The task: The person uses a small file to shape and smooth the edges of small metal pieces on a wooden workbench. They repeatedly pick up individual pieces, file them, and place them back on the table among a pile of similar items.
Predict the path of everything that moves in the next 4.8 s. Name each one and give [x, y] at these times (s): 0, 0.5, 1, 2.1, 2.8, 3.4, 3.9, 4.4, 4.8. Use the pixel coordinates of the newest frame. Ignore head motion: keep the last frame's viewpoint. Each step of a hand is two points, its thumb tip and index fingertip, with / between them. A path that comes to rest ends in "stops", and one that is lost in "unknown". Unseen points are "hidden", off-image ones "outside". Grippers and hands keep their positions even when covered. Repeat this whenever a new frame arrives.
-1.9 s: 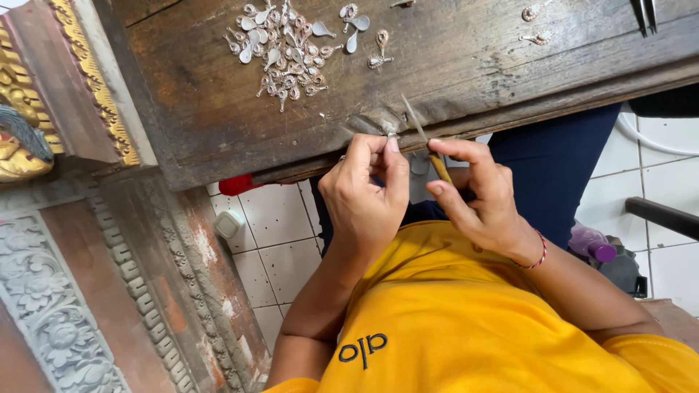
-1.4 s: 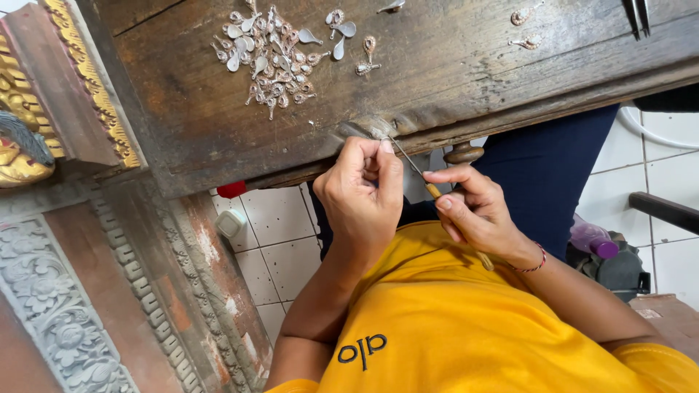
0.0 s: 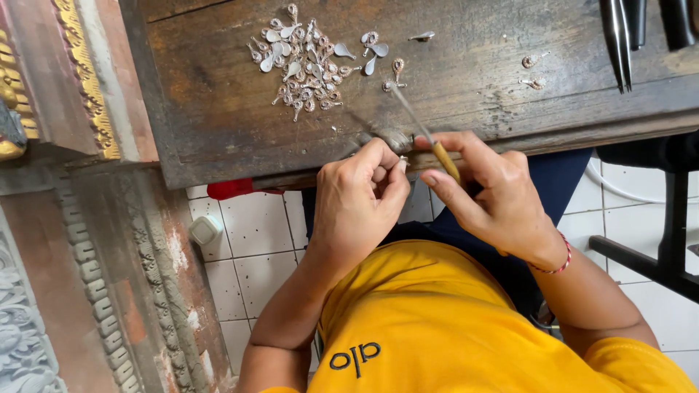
small file with wooden handle: [443, 157] [449, 158] [447, 182] [431, 177] [447, 155] [447, 153] [440, 207] [434, 193] [431, 183]
left hand: [399, 165]/[388, 181] [410, 180]/[413, 189] [400, 159]/[402, 179] [401, 159]/[398, 182] [403, 171]/[394, 184] [406, 175]/[406, 183] [400, 160]/[401, 170] [401, 157]/[396, 172] [401, 159]/[396, 171]
right hand: [427, 173]/[423, 142] [421, 163]/[418, 165] [446, 195]/[449, 161] [429, 182]/[414, 162] [430, 174]/[426, 136] [424, 168]/[426, 148] [443, 213]/[434, 188] [435, 198]/[424, 174] [429, 190]/[415, 165]

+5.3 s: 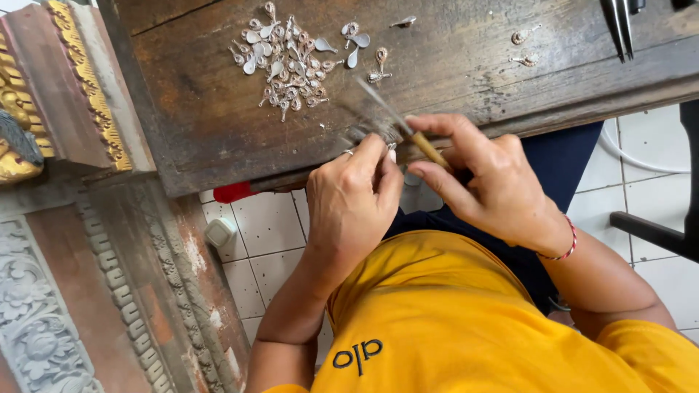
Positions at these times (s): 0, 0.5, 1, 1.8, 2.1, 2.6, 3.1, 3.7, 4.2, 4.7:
small file with wooden handle: [427, 148] [431, 146] [433, 150] [442, 167] [438, 194] [428, 199] [422, 190] [418, 160] [424, 174] [431, 180]
small silver jewelry piece: [391, 147] [390, 165] [390, 162] [384, 149] [386, 147] [388, 149] stops
left hand: [387, 159]/[379, 172] [394, 170]/[391, 177] [393, 168]/[394, 167] [390, 154]/[396, 163] [393, 150]/[399, 160] [391, 154]/[397, 163] [391, 157]/[396, 168] [385, 152]/[389, 172] stops
right hand: [417, 168]/[409, 128] [410, 159]/[409, 164] [409, 162]/[404, 162] [430, 181]/[442, 127] [439, 200]/[431, 171] [429, 202]/[420, 177] [423, 197]/[415, 172] [419, 171]/[403, 149] [422, 186]/[409, 163] [436, 188]/[420, 167]

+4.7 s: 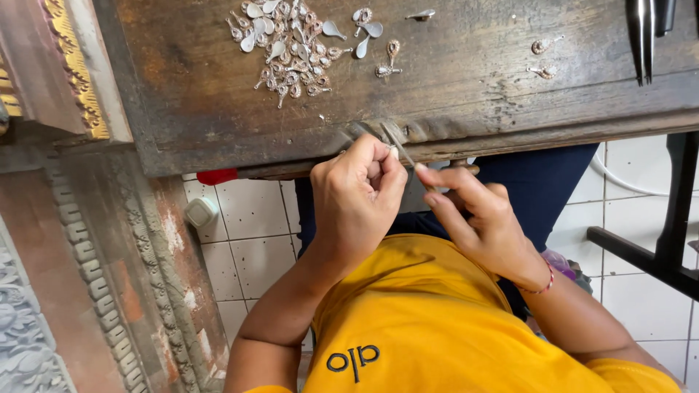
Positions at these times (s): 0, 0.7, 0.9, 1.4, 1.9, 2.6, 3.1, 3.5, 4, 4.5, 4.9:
small file with wooden handle: [427, 187] [435, 191] [418, 164] [440, 194] [434, 189] [424, 179] [455, 178] [452, 163] [456, 166] [455, 207] [455, 208]
small silver jewelry piece: [391, 147] [389, 147] [391, 145] [388, 146] [391, 144] [390, 147] [417, 194] [411, 181] [395, 151] [396, 148] [397, 146]
left hand: [387, 158]/[386, 175] [387, 155]/[386, 172] [389, 156]/[388, 174] [384, 153]/[387, 172] [387, 153]/[386, 173] [388, 157]/[385, 173] [411, 197]/[426, 193] [402, 194]/[410, 176] [392, 162]/[390, 162] [389, 157]/[396, 156] [394, 154]/[397, 156]
right hand: [431, 196]/[417, 172] [433, 200]/[415, 177] [418, 183]/[400, 160] [443, 202]/[432, 177] [428, 194]/[411, 170] [420, 190]/[404, 160] [421, 187]/[417, 183] [430, 178]/[430, 176] [441, 186]/[461, 135] [447, 216]/[441, 186] [448, 210]/[434, 184]

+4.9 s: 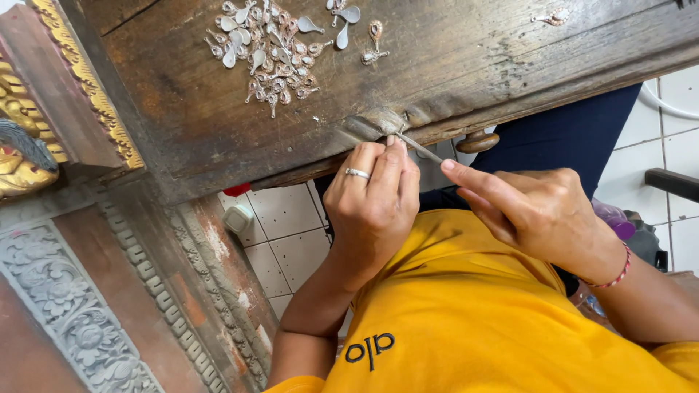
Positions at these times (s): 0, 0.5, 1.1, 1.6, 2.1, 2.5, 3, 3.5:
small file with wooden handle: [475, 186] [477, 171] [467, 172] [472, 177] [489, 141] [447, 159] [438, 154] [439, 153]
left hand: [395, 143]/[400, 145] [398, 144]/[400, 152] [396, 142]/[400, 161] [395, 142]/[401, 161] [395, 146]/[395, 151] [393, 144]/[398, 157] [397, 141]/[401, 159] [397, 141]/[399, 168]
right hand: [469, 188]/[448, 164] [477, 184]/[459, 155] [474, 182]/[445, 157] [475, 188]/[446, 159] [483, 159]/[471, 121] [459, 166]/[429, 142] [468, 156]/[418, 142] [458, 160]/[418, 142]

